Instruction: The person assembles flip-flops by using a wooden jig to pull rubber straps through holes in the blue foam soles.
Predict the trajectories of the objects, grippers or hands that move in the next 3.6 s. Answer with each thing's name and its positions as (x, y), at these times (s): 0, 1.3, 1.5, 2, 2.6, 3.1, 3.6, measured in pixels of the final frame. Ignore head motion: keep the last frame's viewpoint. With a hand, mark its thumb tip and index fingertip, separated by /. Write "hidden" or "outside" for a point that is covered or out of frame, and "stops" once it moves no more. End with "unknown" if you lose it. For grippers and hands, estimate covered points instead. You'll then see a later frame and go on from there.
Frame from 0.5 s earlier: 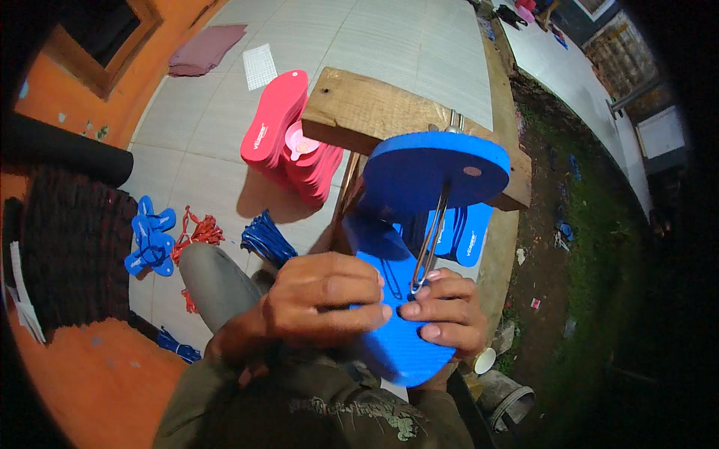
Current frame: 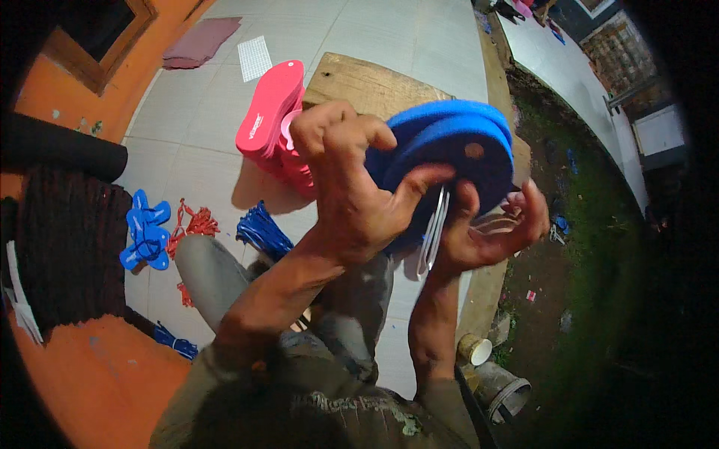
left hand: (434, 193)/(378, 149) (231, 195)/(231, 198) (238, 196)/(238, 200) (238, 196)/(238, 201) (239, 199)/(239, 202) (219, 198)/(220, 200) (215, 201)/(215, 203)
right hand: (453, 194)/(520, 195) (267, 235)/(279, 215) (378, 340)/(419, 288) (379, 310)/(420, 262) (382, 254)/(451, 199) (332, 212)/(372, 204) (335, 213)/(378, 205)

